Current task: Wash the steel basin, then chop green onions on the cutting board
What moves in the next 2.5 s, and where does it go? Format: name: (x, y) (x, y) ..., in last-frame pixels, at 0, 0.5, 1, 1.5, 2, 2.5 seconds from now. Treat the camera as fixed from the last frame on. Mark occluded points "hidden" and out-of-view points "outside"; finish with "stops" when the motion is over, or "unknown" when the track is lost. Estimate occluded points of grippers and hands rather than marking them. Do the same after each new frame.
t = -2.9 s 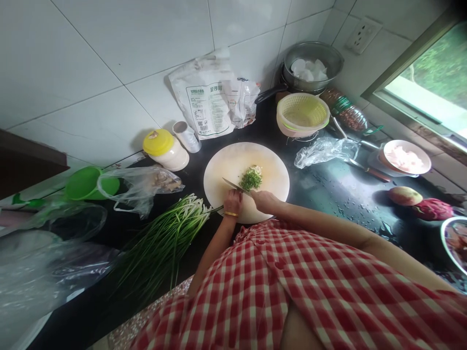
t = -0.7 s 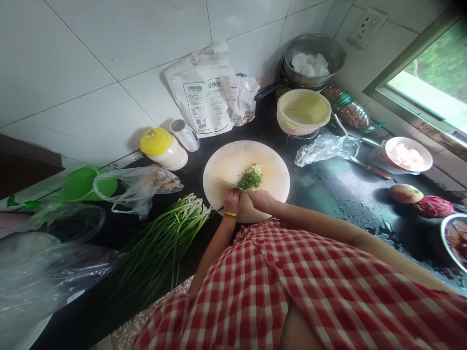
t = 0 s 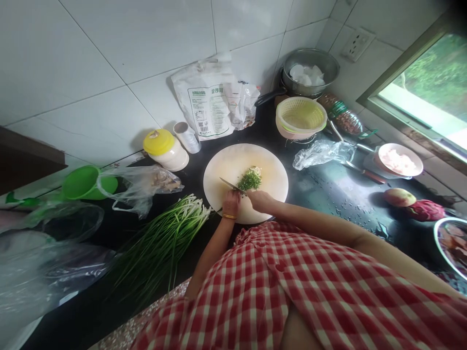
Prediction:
small bunch of green onions: (223, 208) (234, 195) (234, 195) (233, 196) (232, 196) (237, 191)

